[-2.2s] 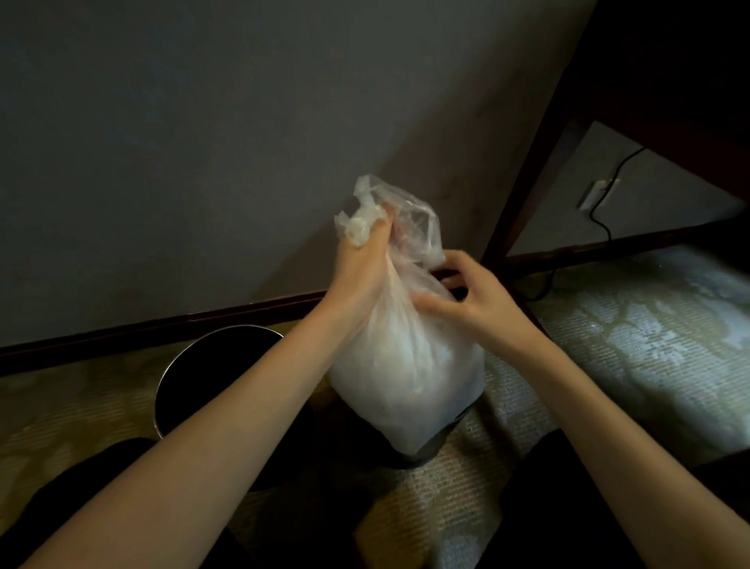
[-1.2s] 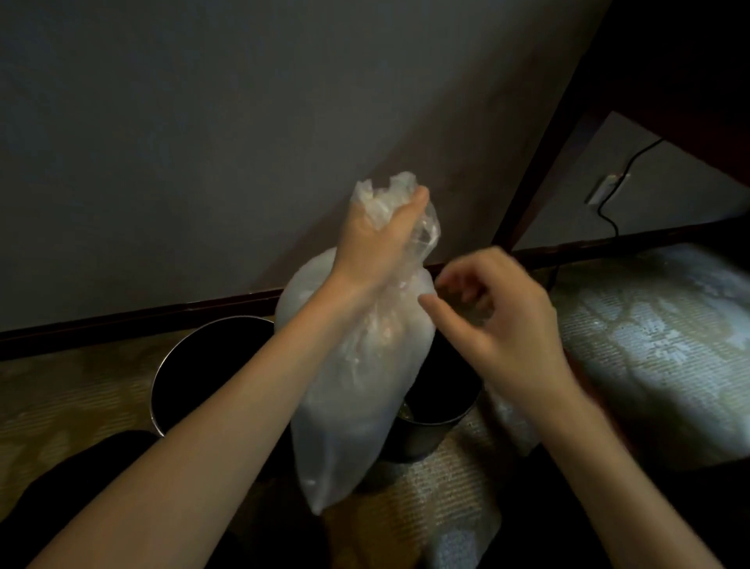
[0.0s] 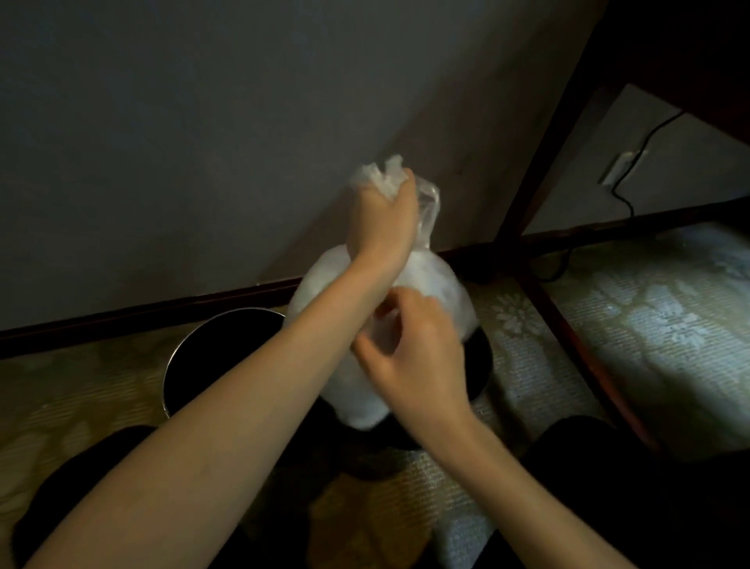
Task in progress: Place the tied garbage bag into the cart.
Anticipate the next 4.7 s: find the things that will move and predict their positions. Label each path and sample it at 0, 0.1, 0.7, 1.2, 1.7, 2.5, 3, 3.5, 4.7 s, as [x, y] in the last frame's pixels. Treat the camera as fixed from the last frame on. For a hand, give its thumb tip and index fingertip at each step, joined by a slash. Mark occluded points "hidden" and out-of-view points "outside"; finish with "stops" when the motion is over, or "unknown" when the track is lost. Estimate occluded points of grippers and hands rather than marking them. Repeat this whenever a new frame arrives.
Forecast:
full white plastic garbage bag: [381, 317] [385, 307] [345, 343] [372, 302] [357, 357] [382, 389] [395, 376] [377, 369] [385, 398]
left hand: [409, 164]/[400, 172] [406, 172]/[399, 181] [380, 163]/[372, 175] [358, 177]/[367, 181] [375, 174]/[375, 185] [411, 172]/[436, 229] [411, 283]/[413, 282] [387, 285]/[401, 291] [417, 303]/[427, 309]
right hand: [351, 321]/[368, 312] [329, 356]/[323, 351] [360, 326]/[369, 320] [314, 390]/[307, 370] [359, 338]/[389, 310] [407, 258]/[410, 262] [444, 236]/[446, 250] [418, 294]/[431, 307] [416, 275]/[418, 243]

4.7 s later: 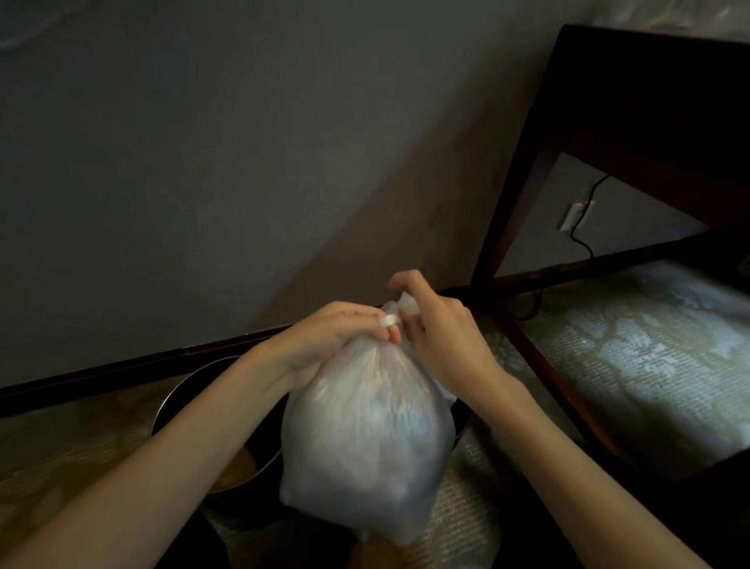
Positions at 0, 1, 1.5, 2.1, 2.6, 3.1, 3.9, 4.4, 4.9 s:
full white plastic garbage bag: [369, 428] [391, 395] [393, 414] [394, 415] [396, 430] [357, 404] [364, 384] [369, 407] [378, 394]
left hand: [393, 339]/[403, 344] [398, 316]/[398, 313] [390, 335]/[388, 326] [381, 331]/[385, 318] [374, 336]/[386, 324] [367, 334]/[374, 313] [418, 303]/[410, 292] stops
right hand: [392, 315]/[392, 287] [408, 303]/[389, 296] [402, 327]/[403, 333] [396, 310]/[389, 319] [397, 323]/[388, 314] [382, 333]/[376, 316] [419, 309]/[407, 295] [417, 311]/[424, 310] [414, 310]/[424, 294]

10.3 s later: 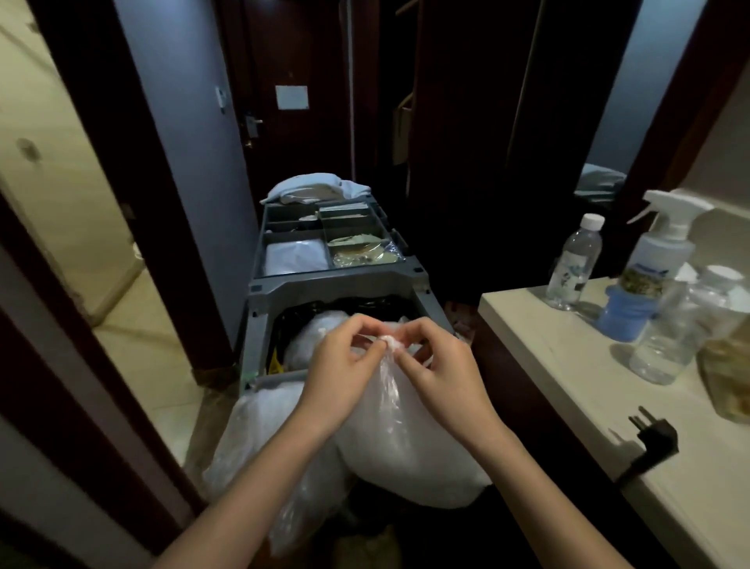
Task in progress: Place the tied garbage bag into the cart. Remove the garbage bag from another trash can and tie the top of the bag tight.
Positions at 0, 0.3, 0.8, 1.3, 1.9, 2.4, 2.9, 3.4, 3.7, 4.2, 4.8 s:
full white plastic garbage bag: [401, 432] [366, 322] [347, 271] [347, 271] hidden hidden hidden hidden hidden hidden hidden
left hand: [384, 340]/[391, 333] [375, 266]/[378, 261] [363, 266]/[364, 261] [406, 290]/[410, 285] unknown
right hand: [391, 346]/[391, 343] [380, 270]/[381, 264] [374, 258]/[373, 253] [412, 265]/[408, 262] unknown

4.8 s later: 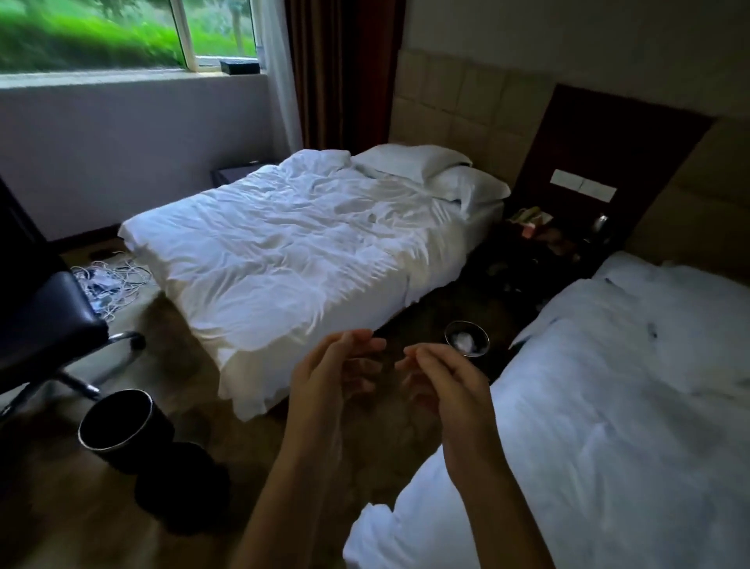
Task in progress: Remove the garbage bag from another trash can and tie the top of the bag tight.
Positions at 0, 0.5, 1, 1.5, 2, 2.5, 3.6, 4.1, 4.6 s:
left hand: [346, 335]/[372, 336] [291, 253]/[310, 255] [384, 199]/[395, 201] [467, 176]/[475, 179] [504, 158]/[510, 161] [517, 159]/[522, 160] [524, 216]/[519, 214] [435, 218]/[431, 219] [451, 217]/[448, 219]
right hand: [419, 354]/[409, 355] [370, 250]/[361, 247] [414, 193]/[409, 193] [496, 188]/[489, 186] [514, 166]/[506, 166] [529, 165]/[523, 167] [511, 225]/[512, 220] [414, 229]/[414, 227] [426, 227]/[427, 226]

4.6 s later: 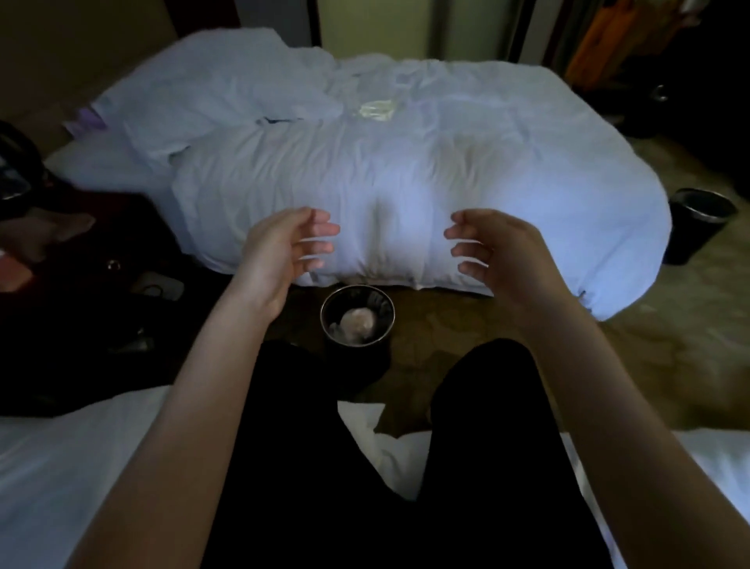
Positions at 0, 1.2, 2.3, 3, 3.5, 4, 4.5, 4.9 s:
black trash can sleeve with silver rim: [357, 334] [360, 322] [453, 271] [480, 317] stops
left hand: [307, 209]/[325, 215] [323, 322]/[323, 330] [405, 265]/[400, 274] [444, 321]/[442, 321] [403, 276]/[400, 276] [321, 296]/[319, 300] [336, 317]/[324, 321] [328, 309]/[329, 310]
right hand: [469, 214]/[453, 218] [389, 326]/[390, 330] [500, 278]/[501, 293] [506, 337]/[505, 345] [495, 281]/[493, 289] [403, 289]/[403, 294] [387, 317]/[408, 317] [388, 301]/[389, 309]

